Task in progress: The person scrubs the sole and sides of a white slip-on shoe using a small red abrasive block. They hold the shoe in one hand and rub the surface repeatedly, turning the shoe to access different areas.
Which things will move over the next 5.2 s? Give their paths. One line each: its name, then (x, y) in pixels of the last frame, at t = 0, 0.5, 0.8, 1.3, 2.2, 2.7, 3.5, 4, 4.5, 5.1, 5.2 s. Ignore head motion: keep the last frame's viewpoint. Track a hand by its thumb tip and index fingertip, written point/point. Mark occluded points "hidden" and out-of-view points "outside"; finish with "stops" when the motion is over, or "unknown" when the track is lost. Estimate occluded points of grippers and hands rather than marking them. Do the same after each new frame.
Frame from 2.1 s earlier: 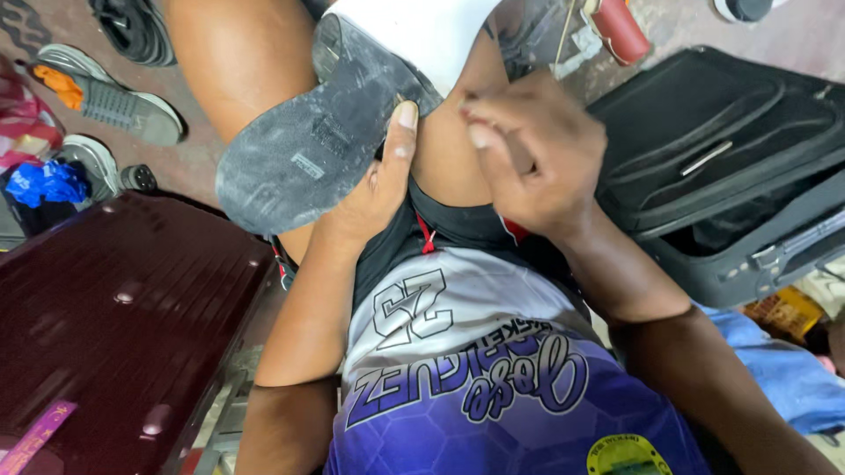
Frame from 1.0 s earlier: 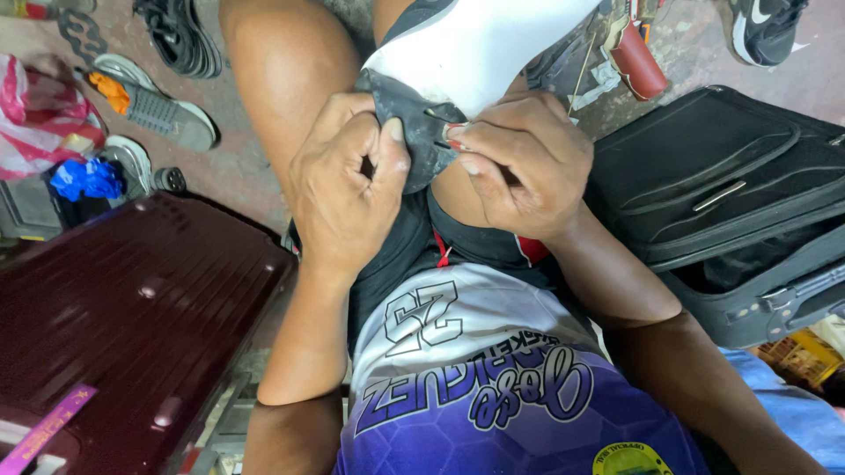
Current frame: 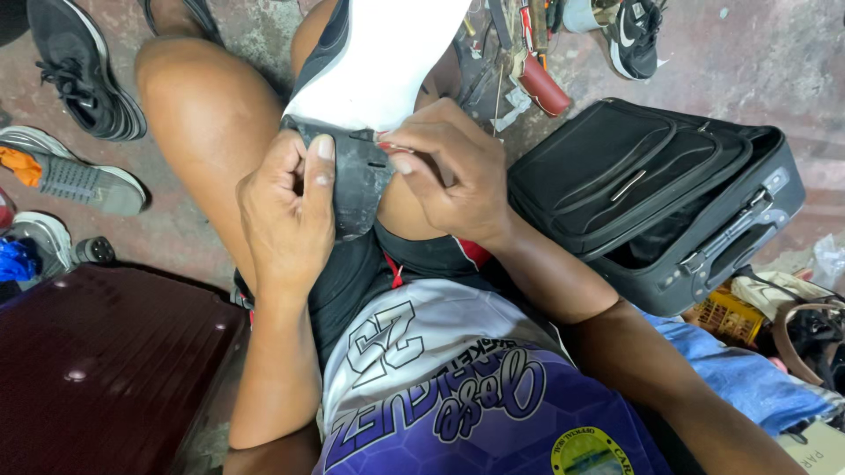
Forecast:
white-soled shoe with peeled black outsole: (357, 99) (349, 136) (371, 166) (356, 146) (227, 35) (246, 28) (278, 55) (265, 65) (283, 73) (239, 54) (238, 57)
small red abrasive block: (389, 145) (431, 138) (440, 143) (454, 112) (273, 24) (292, 33) (335, 1) (321, 12) (294, 39) (307, 43) (306, 41)
left hand: (323, 140)/(315, 181) (328, 161)/(324, 171) (395, 202)/(411, 181) (330, 118)/(351, 90) (275, 63)/(268, 43) (297, 62)/(295, 33) (279, 57)/(293, 18) (228, 43)/(248, 16) (247, 40)/(263, 26) (256, 55)/(253, 24) (260, 44)/(256, 22)
right hand: (400, 152)/(394, 138) (443, 144)/(436, 134) (452, 150)/(445, 140) (460, 118)/(454, 117) (277, 13)/(268, 3) (306, 31)/(309, 27) (330, 6)/outside (328, 22)/(323, 17) (301, 55)/(304, 51) (307, 43)/(311, 37) (304, 47)/(309, 40)

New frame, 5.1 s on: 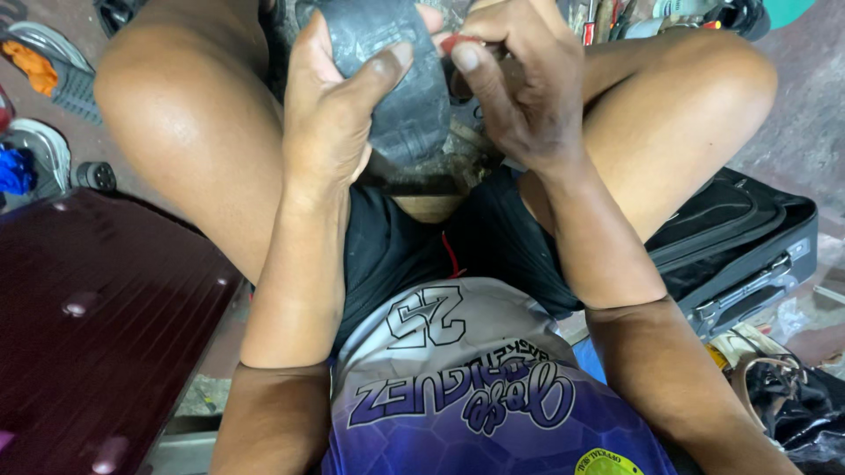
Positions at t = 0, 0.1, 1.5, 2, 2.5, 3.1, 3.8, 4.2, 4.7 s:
white-soled shoe with peeled black outsole: (385, 40) (382, 41) (372, 36) (358, 45) (359, 43) (355, 43) (352, 47) (358, 46) (365, 50)
small red abrasive block: (458, 45) (459, 43) (442, 64) (424, 58) (405, 87) (399, 85) (398, 82) (453, 45) (408, 38)
left hand: (404, 45)/(409, 11) (410, 35)/(413, 11) (367, 48)/(407, 16) (360, 71)/(379, 9) (325, 20)/(392, 15) (302, 26)/(357, 1) (297, 36)/(356, 8) (364, 81)/(382, 24) (349, 57)/(378, 10)
right hand: (460, 46)/(462, 39) (456, 49)/(461, 42) (449, 74)/(451, 66) (426, 69)/(434, 58) (415, 87)/(421, 79) (406, 96)/(407, 91) (401, 86)/(402, 83) (456, 51)/(462, 46) (411, 58)/(416, 58)

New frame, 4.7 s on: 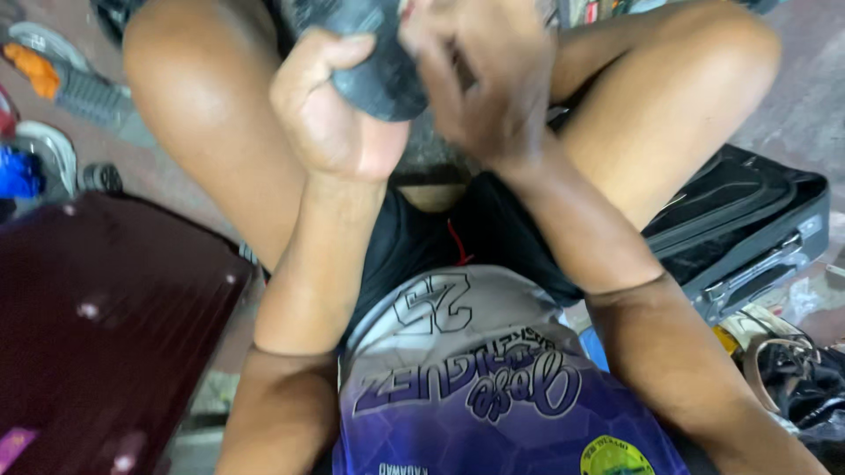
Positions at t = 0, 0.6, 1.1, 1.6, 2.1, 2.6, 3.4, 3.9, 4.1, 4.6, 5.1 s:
white-soled shoe with peeled black outsole: (363, 29) (357, 19) (358, 35) (345, 51) (358, 42) (354, 47) outside (242, 113) (73, 170) (163, 207) (145, 208)
small red abrasive block: (407, 13) hidden hidden (451, 35) (359, 101) (364, 124) (532, 2) (704, 21) (657, 17) (532, 8) (484, 3)
left hand: (347, 37)/outside (351, 49)/outside (332, 60)/outside (303, 39)/outside (233, 11)/outside (201, 15)/outside (412, 37)/outside (165, 100)/(178, 94) (138, 179)/(92, 134) (125, 170)/(166, 164) (182, 194)/(170, 181)
right hand: (411, 34)/(416, 34) (412, 54)/(416, 50) outside/(495, 3) (437, 58)/(444, 53) (355, 117)/(355, 104) (387, 143)/(384, 130) (535, 0)/outside outside outside (498, 4)/outside (454, 7)/outside

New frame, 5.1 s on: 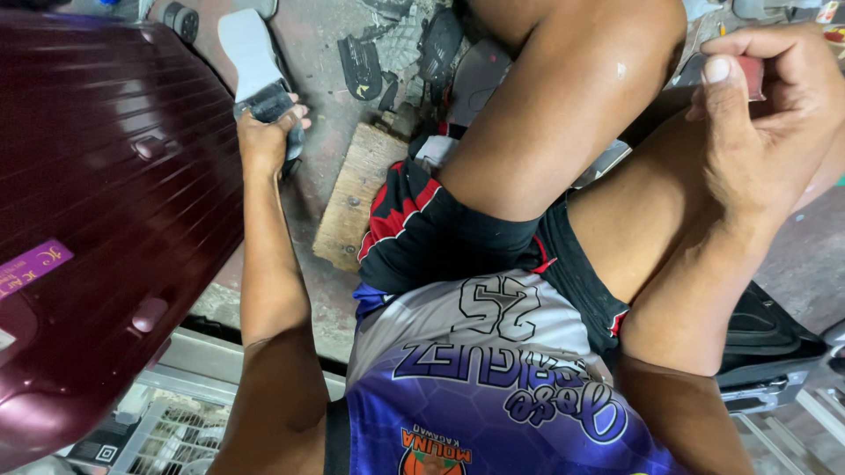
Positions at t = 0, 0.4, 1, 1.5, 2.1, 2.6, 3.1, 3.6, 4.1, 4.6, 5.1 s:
white-soled shoe with peeled black outsole: (257, 79) (248, 79) (302, 89) stops
dark shoe with stained white sole and peeled outsole: hidden hidden hidden hidden outside (464, 18) (748, 127) (758, 159) (629, 211) (642, 227) (610, 212)
small red abrasive block: (747, 77) (745, 69) (736, 74) (751, 64) (726, 65) (691, 74) (699, 142) (706, 199) (711, 248) (779, 257) (808, 258)
left hand: (308, 86)/(302, 68) (302, 102)/(299, 66) (309, 100)/(246, 58) unknown
right hand: (718, 65)/(725, 61) (713, 60)/(718, 53) (706, 73)/(712, 66) (711, 69)/(721, 62) (689, 66)/(698, 44) (666, 73)/(661, 51) (827, 132)/(789, 81) (782, 220)/(761, 145) (692, 275)/(723, 229) (764, 272)/(795, 243) (808, 263)/(806, 243)

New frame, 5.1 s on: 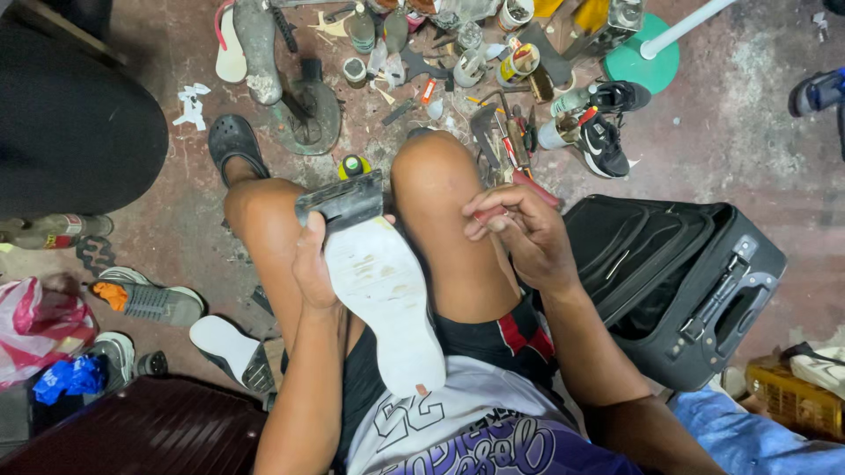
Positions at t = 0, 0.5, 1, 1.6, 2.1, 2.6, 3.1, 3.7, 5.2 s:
dark shoe with stained white sole and peeled outsole: (376, 284) (394, 269) (397, 258) (398, 258) (389, 250) (392, 248) (391, 247) (388, 254) (392, 270)
small red abrasive block: (490, 214) (460, 230) (414, 219) (423, 223) (416, 220) (410, 218) (403, 215) (394, 247) hidden
left hand: (310, 215)/(364, 202) (351, 217)/(378, 199) (359, 212)/(387, 204) (367, 207)/(381, 195) (350, 195)/(373, 193) (357, 195)/(375, 188) (357, 193)/(380, 185) (345, 191)/(365, 195) (308, 209)/(316, 204)
right hand: (492, 216)/(480, 208) (466, 225)/(465, 230) (414, 218)/(422, 222) (422, 220)/(430, 219) (435, 222)/(443, 220) (415, 224)/(417, 219) (416, 222)/(414, 215) (398, 251)/(399, 244) (394, 261)/(365, 260)

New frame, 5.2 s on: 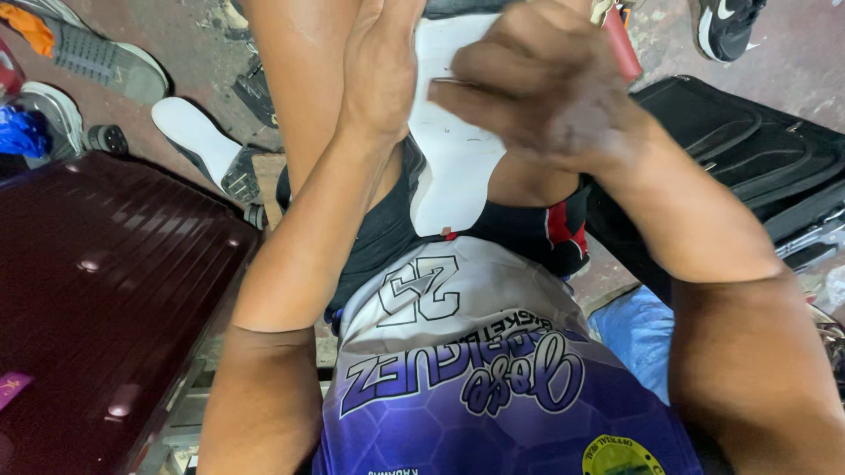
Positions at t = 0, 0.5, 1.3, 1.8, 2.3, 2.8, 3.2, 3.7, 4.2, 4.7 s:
dark shoe with stained white sole and peeled outsole: (449, 112) (452, 97) (446, 96) (340, 70) (299, 94) (267, 60) (235, 69) (256, 55) (251, 45) (257, 51)
small red abrasive block: hidden (463, 82) (571, 16) (502, 90) (354, 86) (361, 28) (262, 61) (269, 28) hidden hidden
left hand: outside outside outside (214, 42)/outside (234, 102)/(199, 52) (176, 82)/(206, 41) (148, 85)/(186, 47) (201, 32)/(235, 17) (201, 47)/(202, 13) (207, 46)/(216, 20)
right hand: (479, 107)/(443, 94) (494, 106)/(460, 87) (589, 17)/(583, 31) (540, 71)/(509, 85) (357, 103)/(373, 94) (380, 24)/(376, 27) (266, 53)/(291, 68) (272, 29)/(296, 50) (266, 37)/(294, 47) (264, 36)/(299, 55)

